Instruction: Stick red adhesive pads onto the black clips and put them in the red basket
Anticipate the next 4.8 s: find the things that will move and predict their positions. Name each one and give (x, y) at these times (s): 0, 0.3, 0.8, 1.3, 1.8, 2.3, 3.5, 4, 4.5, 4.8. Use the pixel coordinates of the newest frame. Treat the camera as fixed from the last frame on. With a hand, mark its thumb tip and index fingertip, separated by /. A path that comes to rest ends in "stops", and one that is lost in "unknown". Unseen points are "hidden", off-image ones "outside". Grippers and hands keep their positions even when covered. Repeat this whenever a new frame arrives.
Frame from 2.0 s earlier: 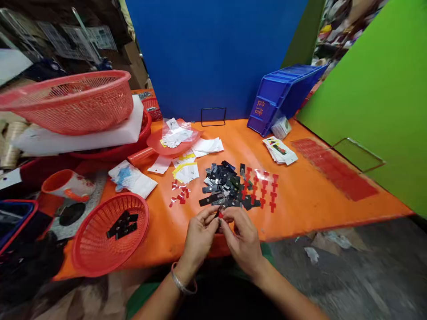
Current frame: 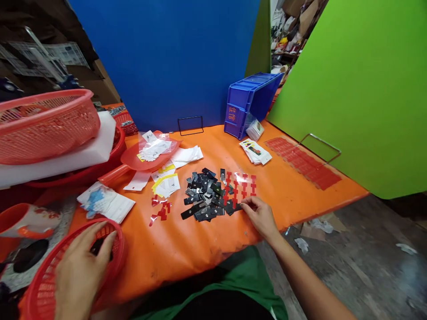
black clip: hidden hidden hidden hidden hidden (187, 190) (195, 235) stops
red adhesive pad: hidden hidden hidden (236, 196) (238, 202) (220, 214) (196, 233) stops
left hand: (113, 230)/(108, 223) (217, 222)/(222, 224) (232, 215)/(233, 203) (232, 216)/(233, 203) (223, 207)/(223, 197) (189, 187)/(184, 189) (201, 246)/(202, 226) (201, 245)/(203, 227) stops
right hand: (242, 203)/(242, 206) (239, 200)/(236, 201) (237, 200)/(234, 203) (238, 200)/(236, 201) (239, 201)/(244, 201) (222, 214)/(228, 215) (194, 233)/(203, 230) (195, 233)/(203, 231) stops

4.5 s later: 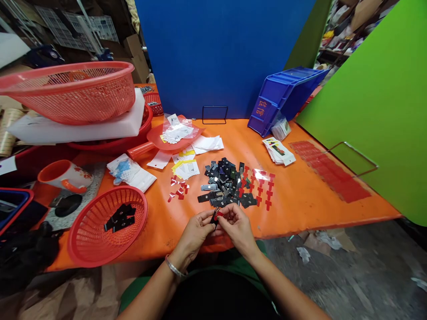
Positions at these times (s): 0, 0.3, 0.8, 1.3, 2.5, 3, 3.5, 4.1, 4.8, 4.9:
black clip: (215, 217) (215, 217) (214, 214) (219, 215) (223, 221) (205, 214) hidden hidden hidden hidden
red adhesive pad: (220, 214) (219, 214) (216, 214) (220, 212) (225, 215) (208, 211) hidden hidden hidden hidden
red adhesive pad: (258, 199) (258, 199) (258, 199) (258, 199) (258, 199) (258, 199) (258, 199) (258, 199) (280, 194) (277, 194)
left hand: (221, 226)/(222, 211) (223, 223)/(222, 211) (219, 215)/(218, 208) (224, 216)/(223, 210) (229, 219)/(230, 216) (205, 216)/(204, 208) unknown
right hand: (218, 215)/(223, 215) (218, 214)/(223, 214) (220, 216)/(218, 218) (225, 209)/(226, 215) (226, 212)/(236, 201) (239, 204)/(230, 212) (267, 199)/(264, 200) (262, 198)/(259, 200) (280, 192)/(281, 195) (279, 192)/(281, 194)

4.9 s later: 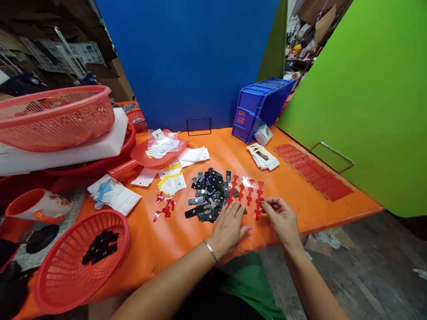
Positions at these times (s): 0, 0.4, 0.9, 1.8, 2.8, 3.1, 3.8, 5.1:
black clip: hidden (198, 183) (187, 215) (196, 232) stops
red adhesive pad: (262, 202) (242, 211) (225, 223) (201, 232) (201, 234) (200, 235) (199, 234) (201, 230)
left hand: (248, 224)/(244, 206) (196, 187)/(202, 181) (180, 215)/(187, 211) (201, 238)/(199, 228) (202, 239)/(202, 227) stops
right hand: (262, 200)/(266, 202) (240, 211)/(247, 212) (227, 220)/(230, 220) (200, 232)/(201, 232) (201, 234)/(201, 234) (203, 233)/(200, 234) (203, 234)/(199, 236) (207, 228)/(202, 229)

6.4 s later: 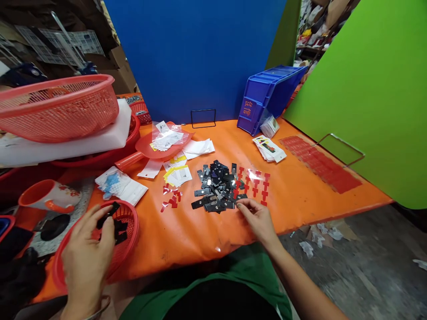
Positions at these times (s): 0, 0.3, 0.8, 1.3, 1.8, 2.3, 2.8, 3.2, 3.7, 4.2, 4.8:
black clip: (199, 204) (199, 204) (199, 204) (199, 204) (199, 204) (189, 207) (183, 230) (192, 236) (188, 243) (197, 237) (197, 238)
red adhesive pad: (264, 203) (264, 202) (266, 202) (265, 203) (267, 206) (233, 224) (206, 240) (207, 236) (212, 236) (204, 239) (198, 240)
left hand: (112, 216)/(112, 205) (189, 216)/(191, 217) (260, 219)/(261, 205) (262, 221)/(261, 201) (239, 204)/(241, 197) (190, 211)/(188, 211) (187, 238)/(177, 229) (189, 238)/(187, 235) (187, 232)/(185, 227) (204, 246)/(202, 235) (203, 250)/(205, 235)
right hand: (239, 203)/(237, 205) (264, 196)/(260, 196) (268, 205)/(266, 205) (268, 204)/(265, 204) (268, 206)/(272, 206) (233, 223)/(238, 220) (204, 239)/(211, 236) (207, 234)/(213, 233) (210, 234)/(216, 233) (202, 239)/(209, 236) (200, 239)/(203, 237)

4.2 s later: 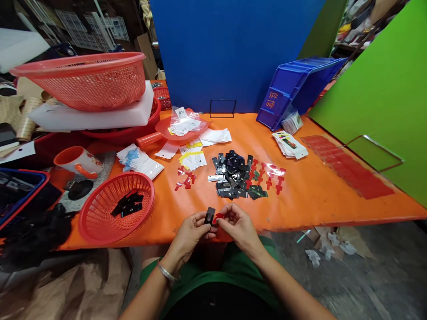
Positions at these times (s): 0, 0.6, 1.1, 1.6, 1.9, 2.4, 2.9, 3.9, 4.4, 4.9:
black clip: (209, 216) (210, 217) (210, 216) (210, 216) (210, 216) (212, 213) (215, 215) (217, 228) (169, 210) (124, 193)
red adhesive pad: (218, 217) (212, 218) (211, 218) (211, 219) (210, 219) (211, 217) (214, 217) (223, 224) hidden hidden
left hand: (217, 224)/(215, 215) (216, 227)/(218, 215) (217, 227)/(218, 216) (216, 227)/(218, 215) (216, 223)/(218, 216) (216, 218)/(219, 213) (217, 220)/(221, 213) (221, 228)/(222, 223) unknown
right hand: (216, 216)/(222, 215) (213, 217)/(216, 217) (213, 217)/(216, 216) (213, 216)/(216, 216) (212, 216)/(215, 216) (218, 218)/(214, 218) (220, 211)/(219, 213) (228, 210)/(225, 221) (259, 183)/(256, 184) (253, 182)/(252, 181)

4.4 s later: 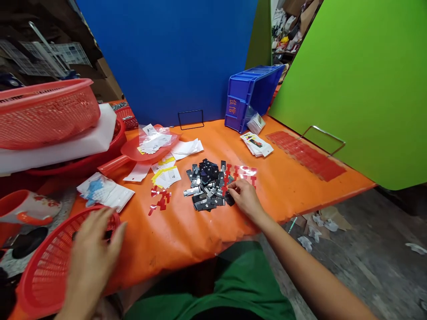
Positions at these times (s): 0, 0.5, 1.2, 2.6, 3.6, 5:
black clip: (145, 240) (87, 233) stops
black clip: (191, 191) (191, 191) (191, 191) (174, 231) (170, 234) (177, 240)
red adhesive pad: hidden (227, 182) (232, 183) (196, 236) (173, 220) (184, 234)
right hand: (232, 189)/(229, 191) (228, 188)/(227, 188) (234, 185)/(235, 186) (193, 235)/(202, 232) (184, 238)/(173, 223) (182, 234)/(189, 230)

